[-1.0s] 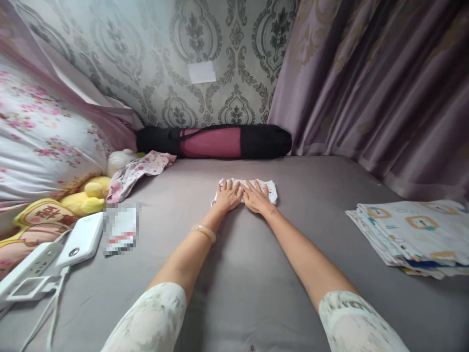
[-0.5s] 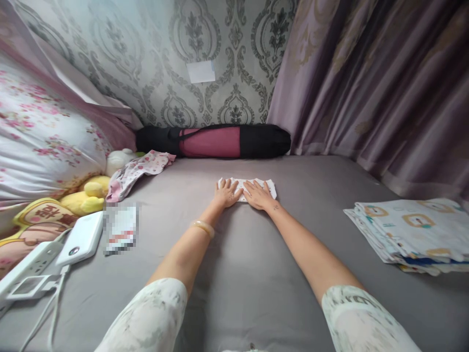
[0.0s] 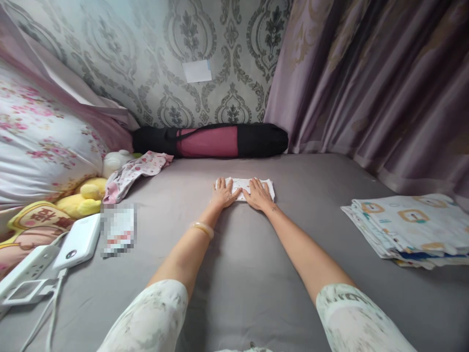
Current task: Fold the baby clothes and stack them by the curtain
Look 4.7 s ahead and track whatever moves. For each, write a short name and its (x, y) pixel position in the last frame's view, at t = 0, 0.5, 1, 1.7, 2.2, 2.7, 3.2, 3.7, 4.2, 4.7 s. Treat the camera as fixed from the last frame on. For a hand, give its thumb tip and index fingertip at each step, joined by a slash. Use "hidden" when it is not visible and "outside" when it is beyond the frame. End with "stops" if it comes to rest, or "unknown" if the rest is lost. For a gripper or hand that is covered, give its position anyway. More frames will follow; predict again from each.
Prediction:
left hand: (241, 189)/(231, 180) (235, 188)/(228, 181) (232, 188)/(223, 180) (228, 192)/(224, 184) (227, 191)/(224, 184) (227, 191)/(224, 184) (226, 190)/(224, 183) (217, 185)/(218, 179) (210, 182)/(214, 178) (215, 183)/(217, 178)
right hand: (243, 190)/(250, 181) (248, 190)/(249, 182) (248, 188)/(260, 180) (252, 191)/(260, 182) (246, 189)/(249, 181) (238, 188)/(241, 179) (233, 187)/(234, 180) (227, 188)/(228, 182) (220, 187)/(223, 180) (213, 192)/(214, 180)

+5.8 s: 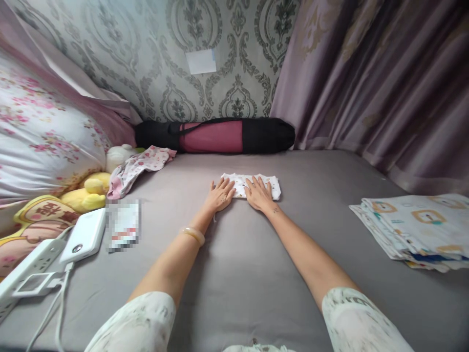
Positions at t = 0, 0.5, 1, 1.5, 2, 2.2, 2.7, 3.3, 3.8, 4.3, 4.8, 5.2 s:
white dotted baby top: (248, 187) (248, 187) (248, 187) (249, 187) (250, 187) (249, 185) (252, 182) (252, 208) stops
right hand: (246, 187)/(247, 179) (257, 187)/(260, 178) (262, 186)/(268, 178) (268, 180)/(267, 181) (269, 181)/(269, 178) (272, 179)/(271, 177) (284, 178)/(280, 176) (290, 217)/(278, 218) (256, 206)/(251, 191) (251, 205)/(249, 192) stops

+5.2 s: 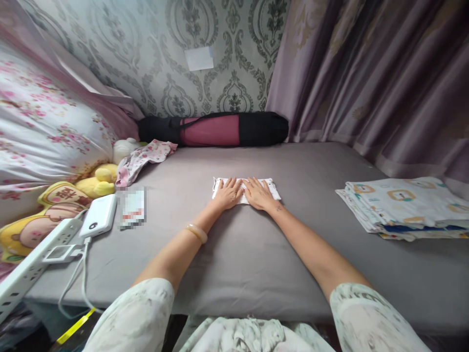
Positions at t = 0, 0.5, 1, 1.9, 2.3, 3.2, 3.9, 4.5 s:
left hand: (243, 190)/(242, 181) (240, 189)/(236, 180) (232, 188)/(228, 180) (225, 188)/(225, 179) (225, 189)/(226, 180) (213, 186)/(216, 177) (212, 185)/(214, 176) (208, 183)/(211, 175)
right hand: (247, 190)/(244, 181) (251, 189)/(249, 181) (260, 188)/(261, 180) (253, 187)/(253, 178) (249, 188)/(249, 181) (228, 187)/(230, 180) (218, 185)/(220, 178) (216, 186)/(218, 177)

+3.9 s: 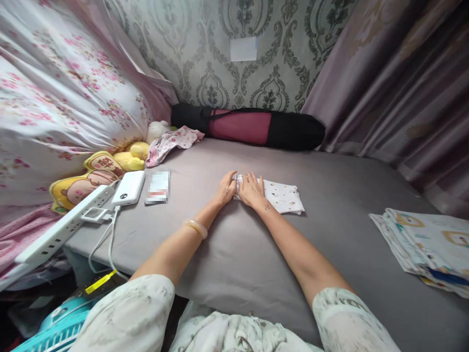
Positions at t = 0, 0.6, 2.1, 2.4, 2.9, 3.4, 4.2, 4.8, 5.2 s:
white dotted baby top: (269, 195) (269, 195) (269, 195) (269, 195) (268, 194) (268, 194) (293, 191) (448, 211) outside
left hand: (234, 180)/(237, 172) (231, 178)/(234, 171) (255, 190)/(259, 183) (258, 194)/(260, 185) (240, 181)/(237, 182) (243, 186)/(238, 186) (269, 174)/(257, 177) (402, 196)/(389, 197) outside/(459, 230)
right hand: (240, 183)/(242, 176) (238, 183)/(241, 174) (277, 193)/(278, 184) (277, 194)/(278, 186) (301, 191)/(298, 196) (293, 196)/(293, 198) (320, 199)/(318, 197) outside outside

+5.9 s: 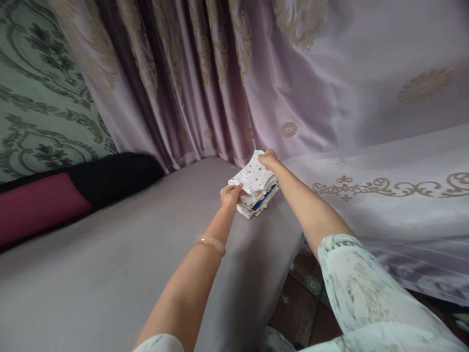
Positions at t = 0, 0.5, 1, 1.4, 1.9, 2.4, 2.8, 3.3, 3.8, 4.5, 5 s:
left hand: (242, 184)/(243, 188) (242, 187)/(242, 193) (242, 188)/(243, 195) (241, 189)/(241, 193) (185, 219)/(182, 223) (82, 278)/(84, 280) (71, 285)/(75, 284) (68, 286)/(75, 281) outside unknown
right hand: (259, 159)/(260, 159) (257, 165)/(258, 163) (255, 166)/(259, 169) (241, 172)/(243, 168) (238, 178)/(240, 174) (227, 188)/(228, 182) (183, 218)/(180, 209) (130, 249)/(130, 242) stops

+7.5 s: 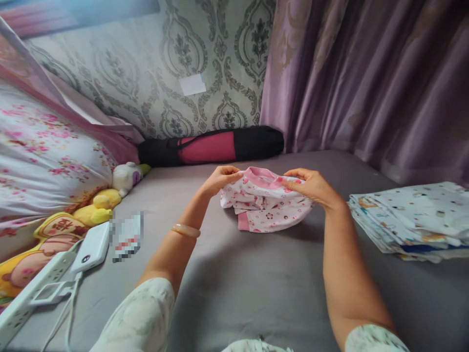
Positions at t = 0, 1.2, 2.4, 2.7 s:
pink patterned long-sleeve baby shirt: (265, 201) (267, 204) (236, 206) (238, 199)
left hand: (244, 174)/(242, 177) (249, 182)/(246, 185) (205, 151)/(204, 155) (207, 149)/(209, 155)
right hand: (281, 182)/(284, 178) (285, 170)/(286, 179) (264, 149)/(274, 156) (266, 143)/(276, 149)

